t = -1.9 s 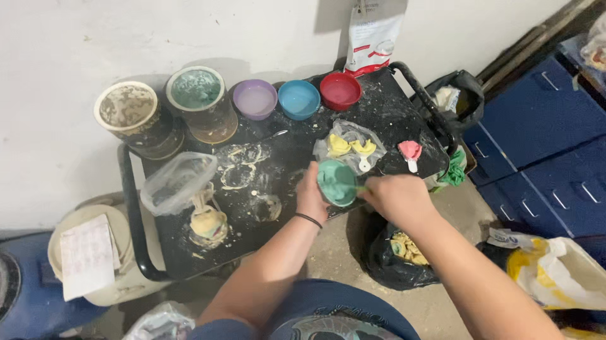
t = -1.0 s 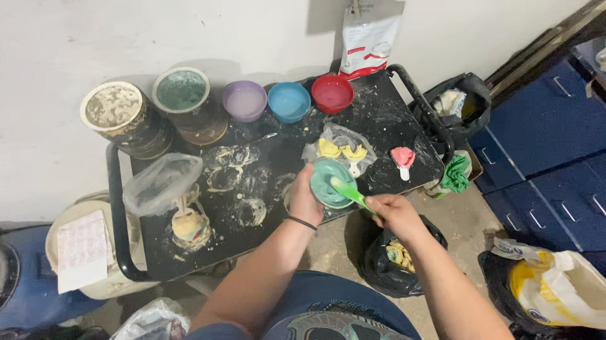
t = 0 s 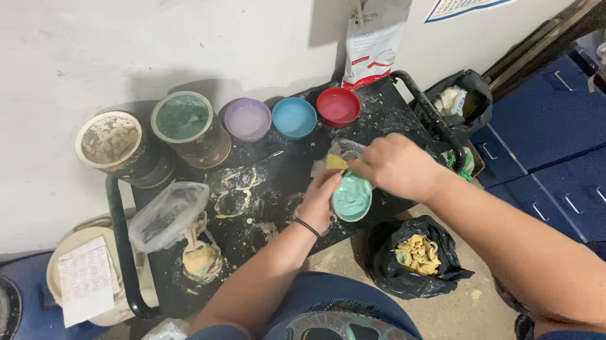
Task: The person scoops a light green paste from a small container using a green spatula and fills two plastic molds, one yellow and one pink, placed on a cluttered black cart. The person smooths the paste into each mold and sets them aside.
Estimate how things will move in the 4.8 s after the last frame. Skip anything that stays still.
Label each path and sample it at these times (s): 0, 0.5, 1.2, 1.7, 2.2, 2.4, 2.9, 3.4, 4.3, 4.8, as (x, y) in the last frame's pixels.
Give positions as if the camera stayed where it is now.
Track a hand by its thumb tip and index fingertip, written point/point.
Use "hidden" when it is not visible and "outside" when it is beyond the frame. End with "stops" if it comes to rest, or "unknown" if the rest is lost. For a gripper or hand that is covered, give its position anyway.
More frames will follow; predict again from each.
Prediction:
teal green mixing bowl: (351, 196) (328, 181) (333, 187) (338, 186) (337, 187) (335, 190) (332, 199) (336, 201) (331, 193) (335, 206)
green spatula: (350, 172) (341, 191) (352, 180) (351, 179) (372, 197) (394, 201) (391, 216) (351, 218) (353, 217) (368, 216)
left hand: (341, 175)/(341, 173) (313, 170)/(313, 155) (314, 172)/(320, 169) (317, 170)/(325, 169) (315, 167)/(323, 167) (312, 172)/(321, 171) (311, 179)/(319, 173) (322, 181)/(324, 172) (317, 174)/(321, 167) (314, 190)/(322, 183)
right hand: (364, 167)/(358, 165) (343, 191)/(352, 193) (367, 184)/(374, 187) (363, 177)/(372, 184) (388, 206)/(376, 198) (411, 213)/(405, 201) (402, 222)/(400, 226) (361, 221)/(363, 227) (364, 221)/(365, 217) (378, 219)/(376, 230)

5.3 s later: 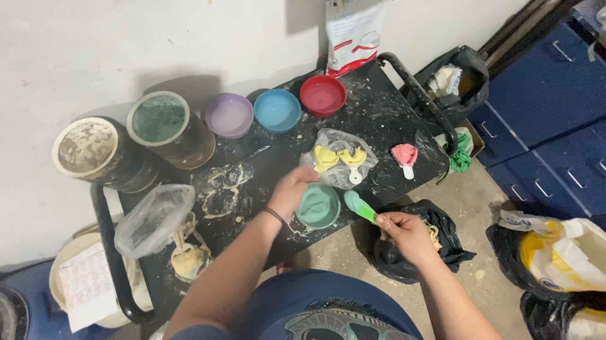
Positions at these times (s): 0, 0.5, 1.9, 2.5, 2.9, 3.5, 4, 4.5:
green spatula: (368, 213) (385, 219) (391, 161) (365, 187) stops
yellow U-shaped dental mold with white handle: (353, 159) (362, 158) (356, 186) (339, 180) (340, 179) (341, 178) (337, 174) (333, 174)
left hand: (305, 188)/(322, 177) (362, 171)/(353, 154) (356, 201)/(354, 188) (341, 192)/(331, 194) (342, 192)/(334, 196) (345, 192)/(342, 196) (341, 191)/(340, 187) (337, 190)/(336, 185)
right hand: (377, 218)/(376, 225) (395, 225)/(391, 231) (367, 187)/(380, 188) (379, 202)/(379, 190) (382, 199)/(381, 187) (386, 194)/(384, 185) (399, 194)/(391, 187) (395, 193)/(388, 186)

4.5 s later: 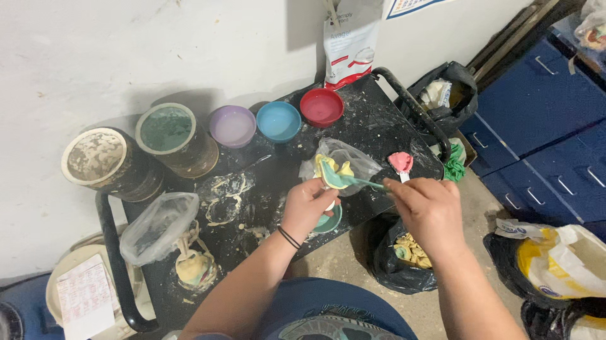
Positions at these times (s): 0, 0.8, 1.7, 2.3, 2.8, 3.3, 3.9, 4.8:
green spatula: (365, 183) (364, 196) (339, 200) (342, 197) (345, 197) stops
yellow U-shaped dental mold with white handle: (336, 176) (297, 181) (315, 225) (318, 225) stops
left hand: (340, 192)/(339, 188) (296, 193)/(300, 192) (312, 241)/(316, 240) (311, 240)/(315, 244) (313, 237)/(317, 244) stops
right hand: (395, 193)/(389, 186) (379, 207)/(372, 194) (338, 198)/(342, 195) (346, 189)/(350, 188) (348, 190)/(352, 189) stops

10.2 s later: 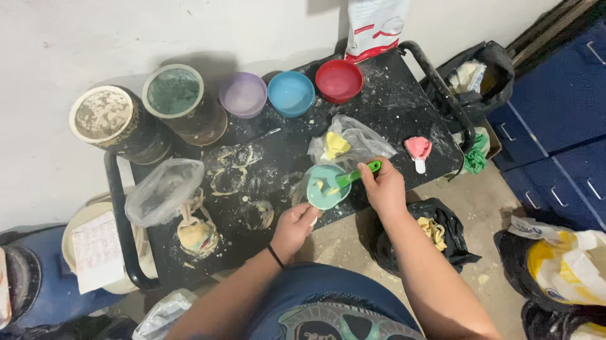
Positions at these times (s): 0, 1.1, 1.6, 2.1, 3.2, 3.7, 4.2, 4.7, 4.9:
green spatula: (357, 174) (359, 173) (357, 174) (358, 177) (358, 181) (353, 193) (358, 195) (372, 186) (361, 195)
yellow U-shaped dental mold with white handle: (323, 195) (320, 192) (323, 194) (327, 188) (319, 177) (308, 176) (293, 174) (323, 177) (329, 175)
left hand: (316, 210)/(320, 217) (312, 206)/(315, 214) (315, 209)/(318, 215) (312, 199)/(313, 210) (301, 174)/(301, 184) (300, 189)/(310, 190) (289, 184)/(298, 188) (322, 200)/(319, 195) (329, 203)/(326, 194)
right hand: (362, 168)/(368, 168) (365, 166)/(370, 168) (363, 169)/(369, 169) (359, 179)/(360, 172) (363, 189)/(357, 182) (360, 196)/(355, 190) (382, 190)/(372, 190) (395, 197)/(396, 188) (370, 209)/(368, 201)

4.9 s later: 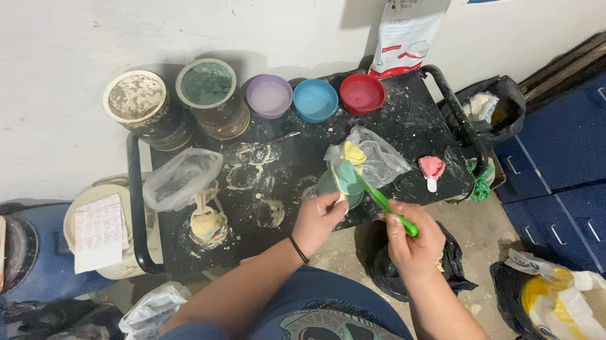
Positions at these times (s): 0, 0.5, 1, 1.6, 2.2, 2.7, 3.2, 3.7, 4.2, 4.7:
green spatula: (381, 200) (382, 202) (387, 194) (397, 197) (403, 212) (399, 197) (371, 196) (363, 207) (388, 190) (400, 198)
yellow U-shaped dental mold with white handle: (347, 179) (350, 179) (352, 181) (350, 181) (351, 180) (351, 181) (309, 169) (317, 173) (324, 173) (349, 182)
left hand: (344, 207)/(341, 198) (348, 205)/(351, 208) (349, 207)/(351, 201) (348, 205)/(344, 196) (346, 204)/(342, 196) (345, 204)/(342, 196) (307, 190)/(307, 188) (319, 191)/(321, 192) (318, 192)/(313, 189) (334, 198)/(335, 193)
right hand: (389, 214)/(388, 206) (389, 215)/(387, 210) (397, 208)/(394, 202) (417, 209)/(416, 202) (411, 225)/(413, 218) (419, 206)/(417, 199) (378, 204)/(376, 195) (377, 210)/(371, 205) (417, 196)/(407, 190) (414, 213)/(414, 205)

